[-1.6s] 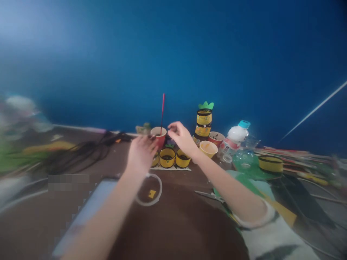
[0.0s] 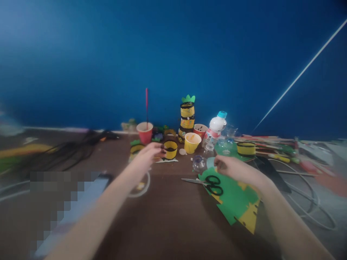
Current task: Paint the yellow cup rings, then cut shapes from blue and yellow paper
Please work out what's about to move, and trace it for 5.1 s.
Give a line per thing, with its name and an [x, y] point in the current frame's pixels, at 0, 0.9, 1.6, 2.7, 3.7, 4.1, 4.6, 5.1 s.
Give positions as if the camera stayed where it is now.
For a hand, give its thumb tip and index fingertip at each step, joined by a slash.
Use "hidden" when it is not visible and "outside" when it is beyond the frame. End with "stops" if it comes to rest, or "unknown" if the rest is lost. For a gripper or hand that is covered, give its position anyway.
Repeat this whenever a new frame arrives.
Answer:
black-handled scissors: [205, 183] [212, 177] hidden [225, 152] [221, 147] [220, 147] [237, 135] [232, 135]
light blue paper sheet: [212, 162] [212, 162] [212, 162] [212, 162] [236, 176] [233, 173] [229, 169] [231, 170]
green paper sheet: [229, 195] [229, 195] [223, 186] [210, 180] [209, 181] [206, 181] stops
yellow paper sheet: [250, 217] [250, 217] [247, 194] [234, 196] [215, 202] [211, 201] [208, 201] [205, 202]
left hand: [163, 148]/[164, 147] [169, 156]/[171, 157] [256, 244]/[254, 234] [215, 209]/[217, 210] [257, 203]/[254, 201] [252, 195]/[252, 194] [244, 185]/[243, 177] [251, 190]/[246, 179]
right hand: [219, 170]/[216, 168] [227, 184]/[214, 173] [228, 169]/[222, 153] [228, 160]/[227, 144] [220, 156]/[222, 140] [220, 157]/[221, 140] [230, 152]/[235, 135] [226, 152]/[230, 136]

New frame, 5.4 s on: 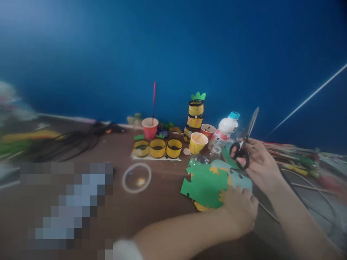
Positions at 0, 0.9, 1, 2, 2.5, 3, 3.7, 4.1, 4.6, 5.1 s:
black-handled scissors: [245, 141] [241, 145] [240, 145] [219, 158] [185, 180] [183, 177] stops
light blue paper sheet: [237, 178] [209, 148] [192, 148] [174, 164] [163, 137] [164, 145] [166, 150] stops
green paper sheet: [205, 186] [204, 176] stops
yellow paper sheet: [203, 207] [224, 200] stops
left hand: [253, 209]/[250, 200] [189, 146]/[188, 139] [177, 150]/[177, 142] [168, 156]/[169, 154] [159, 146]/[157, 136] [161, 151]/[156, 139] [163, 154]/[159, 142] [163, 154]/[159, 143] [164, 155]/[160, 144] [163, 153]/[159, 141]

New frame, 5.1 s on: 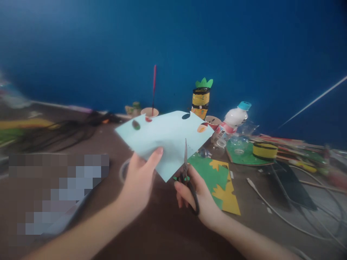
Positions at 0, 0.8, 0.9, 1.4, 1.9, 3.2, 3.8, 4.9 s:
black-handled scissors: [185, 173] [181, 174] [181, 174] [181, 175] [178, 181] [185, 186] [185, 185] [185, 192]
light blue paper sheet: [165, 140] [166, 144] [166, 143] [165, 142] [163, 149] [166, 158] [169, 156] [173, 160]
left hand: [162, 146]/[157, 131] [160, 142]/[159, 136] [159, 143]/[160, 138] [162, 144]/[163, 140] [161, 139]/[160, 139] [158, 166]/[168, 152] [161, 159]/[158, 128] [162, 156]/[168, 141]
right hand: [172, 182]/[179, 180] [169, 186]/[177, 185] [169, 187]/[177, 186] [169, 188]/[175, 187] [166, 195]/[174, 193] [178, 203]/[178, 198] [179, 200]/[180, 199] [181, 212]/[182, 208]

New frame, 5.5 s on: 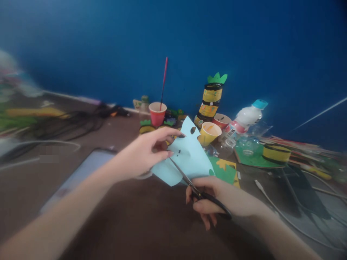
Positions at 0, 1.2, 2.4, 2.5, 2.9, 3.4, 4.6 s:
black-handled scissors: [194, 188] [195, 201] [193, 212] [193, 212] [194, 214] [193, 208] [198, 176]
light blue paper sheet: [184, 157] [190, 167] [189, 190] [189, 191] [190, 193] [190, 184] [214, 157]
left hand: [173, 151]/[182, 137] [178, 160]/[189, 140] [186, 178]/[200, 154] [187, 179]/[200, 155] [188, 180]/[202, 155] [191, 165]/[197, 148] [186, 153]/[176, 146]
right hand: [190, 208]/[190, 204] [193, 226]/[194, 219] [201, 248]/[194, 235] [201, 249]/[194, 236] [202, 251]/[194, 236] [200, 244]/[194, 228] [186, 194]/[190, 191]

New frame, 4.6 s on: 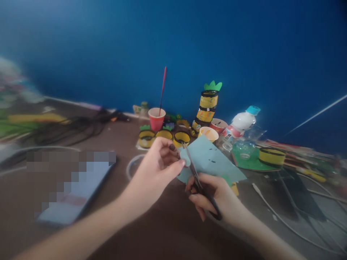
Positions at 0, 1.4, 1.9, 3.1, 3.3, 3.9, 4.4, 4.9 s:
light blue paper sheet: [210, 161] [204, 164] [204, 164] [204, 166] stops
left hand: [185, 158]/[176, 151] [182, 163]/[175, 151] [183, 161]/[176, 149] [186, 165]/[177, 152] stops
right hand: [185, 198]/[189, 195] [186, 199]/[189, 197] [186, 199]/[189, 197] [187, 198]/[190, 197] [187, 197]/[191, 197] [191, 198]/[189, 196] [193, 199]/[191, 198] [191, 197]/[192, 196]

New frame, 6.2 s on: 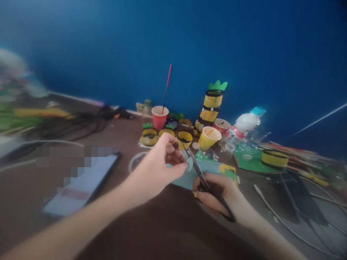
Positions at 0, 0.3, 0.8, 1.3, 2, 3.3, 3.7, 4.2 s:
black-handled scissors: [202, 178] [202, 178] [202, 179] [203, 178] [203, 179] [203, 180] [233, 168] [203, 179]
light blue paper sheet: [200, 173] [199, 173] [195, 172] [190, 172] [190, 176] [181, 190] [174, 221] [174, 221]
left hand: [187, 162]/[179, 151] [188, 165]/[179, 152] [188, 162]/[178, 149] [185, 160]/[175, 145] [184, 160]/[176, 144] [184, 158]/[178, 148] [183, 155]/[177, 145] [189, 161]/[183, 155]
right hand: [192, 193]/[198, 197] [194, 194]/[198, 196] [194, 194]/[199, 198] [194, 195]/[199, 199] [194, 195]/[199, 200] [193, 196]/[198, 199] [225, 178]/[216, 177] [194, 189]/[194, 193]

